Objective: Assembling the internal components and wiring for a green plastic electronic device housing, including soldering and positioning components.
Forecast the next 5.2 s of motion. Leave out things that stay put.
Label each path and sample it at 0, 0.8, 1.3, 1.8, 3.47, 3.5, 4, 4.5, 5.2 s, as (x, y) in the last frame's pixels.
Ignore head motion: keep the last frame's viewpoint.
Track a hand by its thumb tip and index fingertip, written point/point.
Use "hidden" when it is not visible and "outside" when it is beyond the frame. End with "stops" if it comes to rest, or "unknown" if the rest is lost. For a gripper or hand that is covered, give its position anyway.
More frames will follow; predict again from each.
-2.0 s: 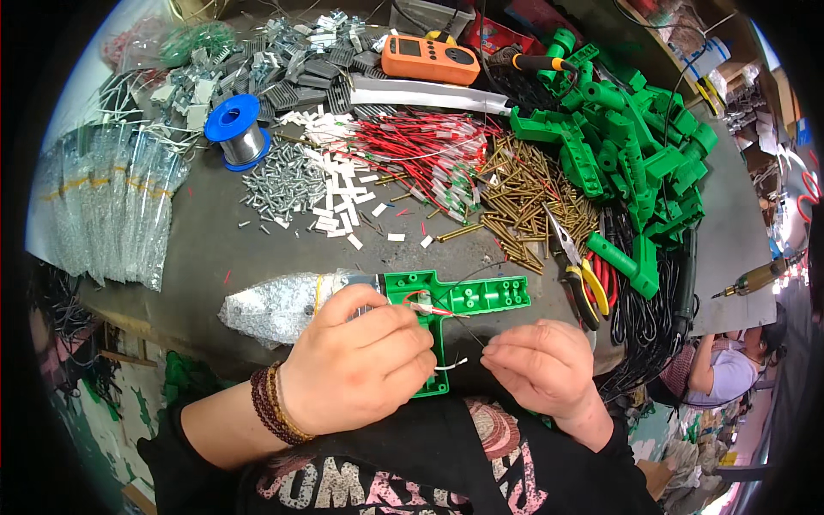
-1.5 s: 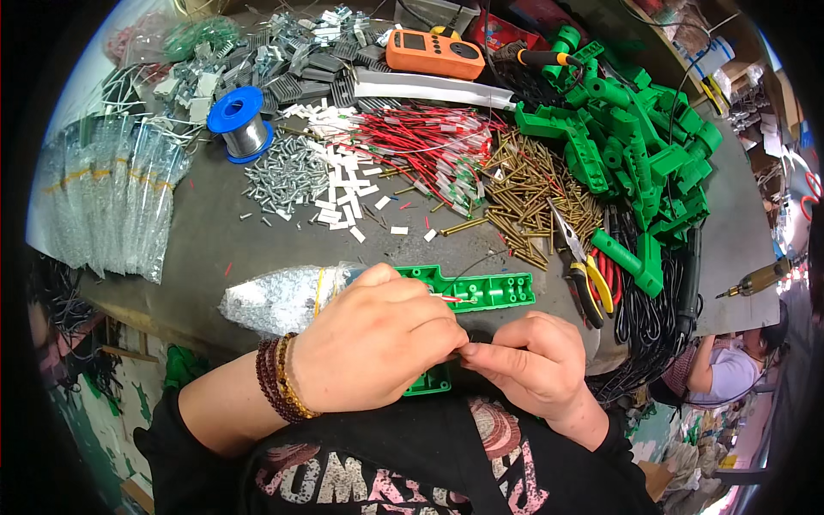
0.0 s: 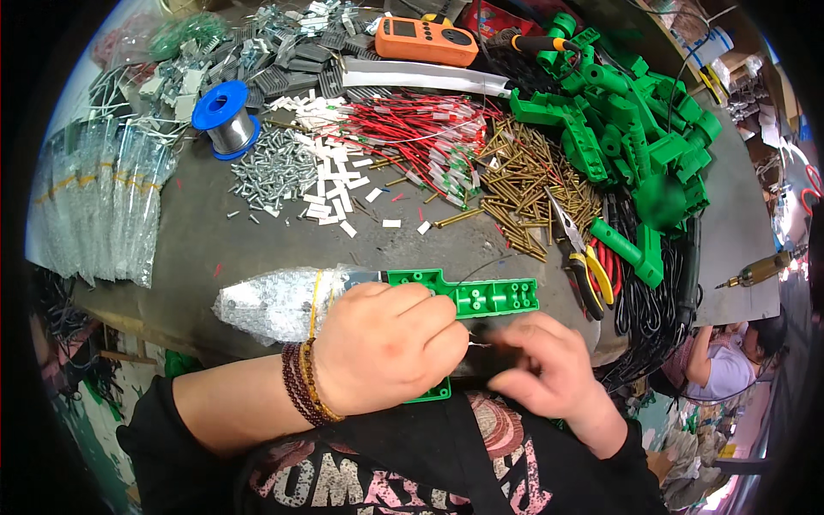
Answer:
green housing with wired, bubble-wrapped heating plate: (418, 281) (418, 306) (401, 288) (411, 293) stops
dark gray electric screwdriver: (689, 268) (714, 244) (685, 222) (684, 233) stops
black power cord: hidden hidden hidden (685, 297) (582, 323) (579, 323) stops
left hand: (443, 343)/(432, 347) (379, 360)/(402, 298) (351, 329)/(373, 264) (329, 316)/(327, 259) (355, 179)/(347, 162) (352, 181)/(345, 165) (417, 164)/(411, 159) (475, 165)/(463, 157) (494, 154)/(485, 148)
right hand: (489, 358)/(496, 340) (681, 272)/(695, 267) (659, 240)/(681, 235) (695, 283)/(697, 288) (484, 387)/(485, 377) (484, 387)/(487, 377) (481, 387)/(494, 370) (477, 387)/(490, 367) (477, 386)/(485, 368)

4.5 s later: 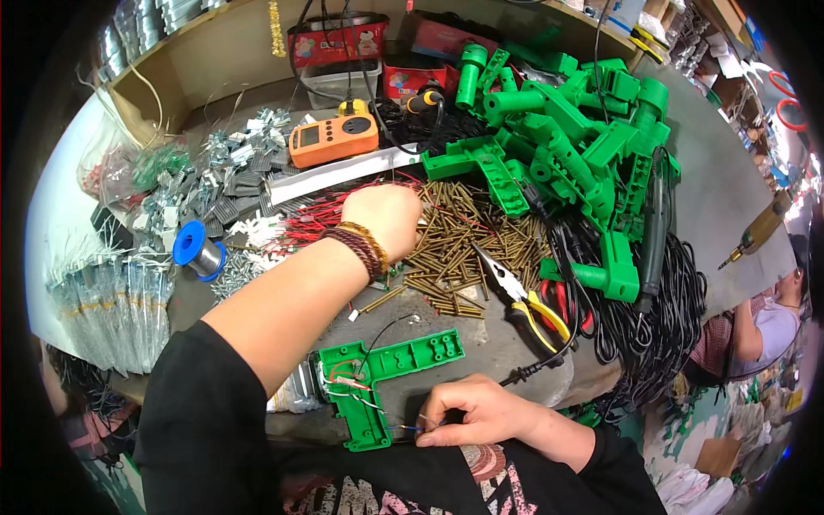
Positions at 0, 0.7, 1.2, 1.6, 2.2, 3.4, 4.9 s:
black power cord: (525, 372) (523, 373) (524, 382) (506, 388) (513, 386) stops
small white insulating sleeve: hidden (419, 242) (379, 440) (385, 447) (390, 448) (414, 459) hidden
left hand: (413, 237)/(401, 233) (418, 226)/(410, 223) (369, 445)/(370, 430) (372, 446)/(365, 435) (379, 454)/(370, 445) (398, 467)/(402, 461) (397, 473)/(351, 471)
right hand: (424, 444)/(440, 424) (422, 443)/(433, 426) (424, 453)/(408, 430) (405, 452)/(405, 441) (407, 452)/(406, 438) (420, 479)/(387, 425) (426, 461)/(410, 453)

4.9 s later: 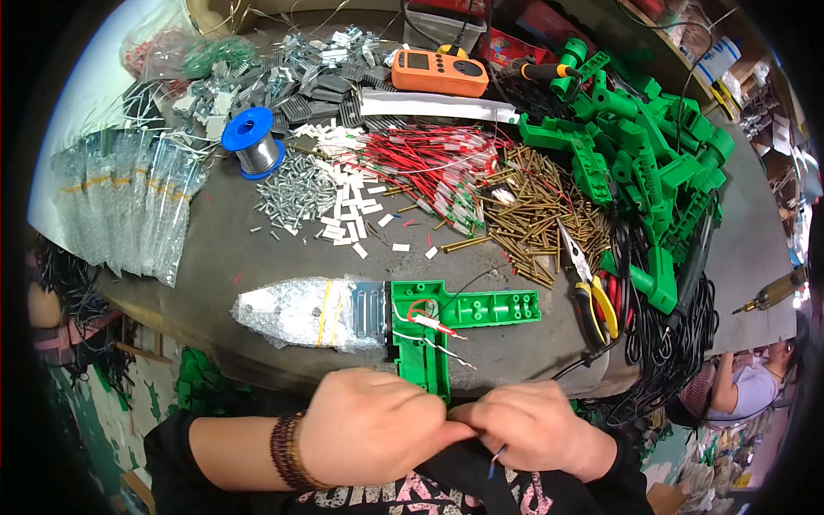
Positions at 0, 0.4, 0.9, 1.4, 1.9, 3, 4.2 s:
black power cord: (586, 359) (581, 353) (576, 341) (573, 343) (577, 348) (571, 346) (590, 335)
left hand: (457, 436)/(407, 431) (431, 378)/(448, 354) (434, 363)/(450, 349) (429, 373)/(451, 354) (438, 383)/(448, 374) (440, 384)/(451, 372) (440, 398)/(444, 368)
right hand: (476, 427)/(467, 415) (475, 389)/(477, 382) (468, 363)/(471, 355) (465, 374)/(468, 367) (474, 390)/(472, 379) (469, 396)/(473, 389) (473, 381)/(479, 364)

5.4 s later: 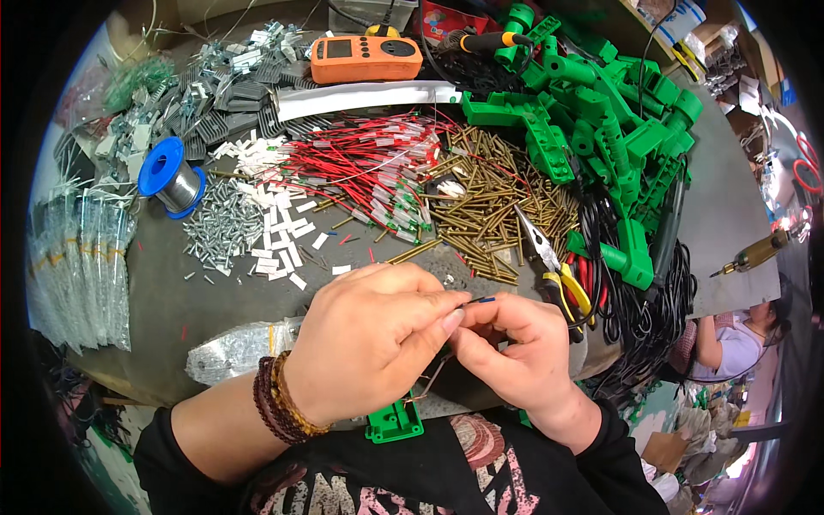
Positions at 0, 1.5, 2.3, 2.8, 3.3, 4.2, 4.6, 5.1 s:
black power cord: (575, 322) (566, 290) (493, 341) (498, 340) (520, 356) (487, 335) (524, 338) (505, 338)
small white insulating sleeve: (319, 241) (319, 241) (319, 241) (319, 241) (323, 244) (492, 332) hidden hidden
left hand: (448, 319)/(454, 303) (450, 346)/(453, 338) (455, 355)/(457, 340) (460, 358)/(460, 347) (470, 371)/(466, 359) (456, 345)/(449, 344) (462, 356)/(467, 318) (459, 356)/(460, 339)
right hand: (451, 335)/(456, 324) (481, 324)/(499, 347) (491, 332)/(497, 324) (479, 351)/(502, 336) (340, 243)/(342, 233) (504, 342)/(504, 328) (486, 348)/(480, 337) (486, 344)/(494, 328)

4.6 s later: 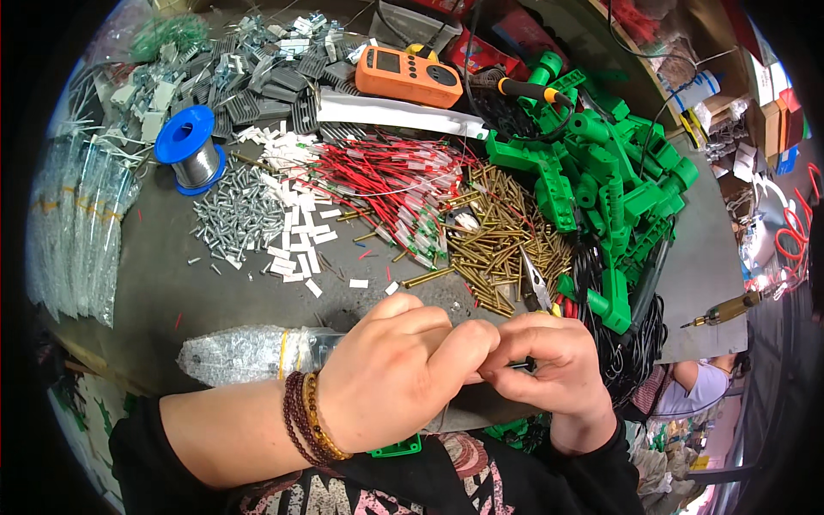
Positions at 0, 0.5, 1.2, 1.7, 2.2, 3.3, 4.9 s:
green housing with wired, bubble-wrapped heating plate: (324, 345) (324, 345) (324, 345) (370, 374) (328, 370) stops
black power cord: (518, 367) (498, 365) (479, 373) (494, 382) (502, 358) (518, 360) (518, 360)
black and yellow soldering iron: (525, 89) (525, 89) (525, 89) (525, 89) (525, 89) (589, 97) (558, 319)
strand of solder wire: (384, 192) (384, 192) (384, 192) (384, 192) (384, 192) (454, 158) (190, 346)
left hand: (467, 378)/(482, 344) (462, 378)/(466, 362) (454, 382)/(448, 376) (325, 423)/(325, 326) (316, 427)/(322, 354) (426, 186)/(404, 176) (350, 429)/(379, 422)
right hand: (488, 373)/(486, 362) (487, 369)/(499, 355) (485, 374)/(494, 370) (509, 384)/(515, 371) (507, 368)/(514, 350) (590, 96)/(593, 84) (631, 279)/(597, 267)

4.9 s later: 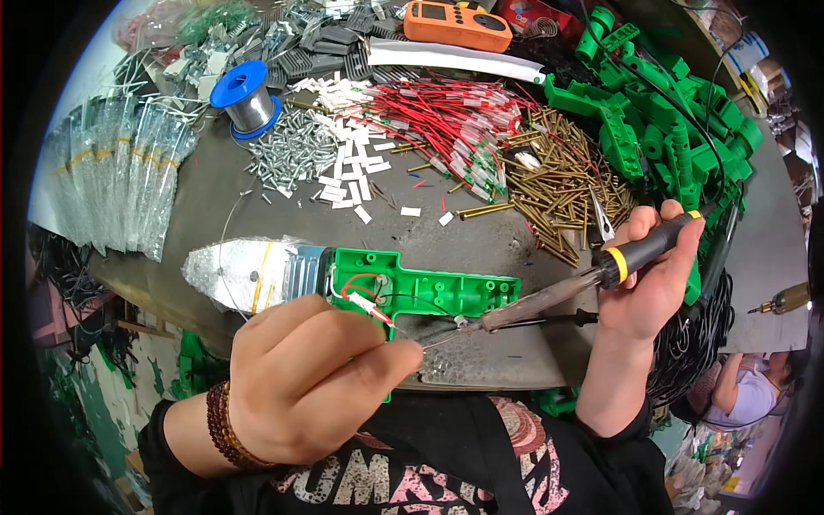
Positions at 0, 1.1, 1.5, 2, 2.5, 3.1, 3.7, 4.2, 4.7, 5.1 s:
black and yellow soldering iron: (624, 260) (630, 245) (629, 245) (631, 246) (639, 275) (511, 254) (517, 251) (515, 252) (516, 257) (521, 257)
strand of solder wire: (221, 251) (239, 230) (242, 224) (246, 229) (217, 277) (218, 270) (224, 257) stops
left hand: (381, 363)/(410, 351) (421, 314)/(444, 297) (426, 310)/(448, 295) (431, 309)/(458, 291) (341, 391)/(368, 382) (373, 384)/(382, 370) (380, 383)/(391, 370) (383, 382)/(397, 369) (373, 379)/(400, 367) (365, 378)/(387, 365)
right hand: (701, 224)/(665, 208) (716, 227)/(685, 205) (718, 228)/(686, 204) (720, 228)/(687, 205) (722, 225)/(689, 202) (673, 168)/(616, 162) (673, 177)/(617, 168) (677, 181)/(618, 168) (678, 185)/(618, 173) (684, 189)/(622, 175)

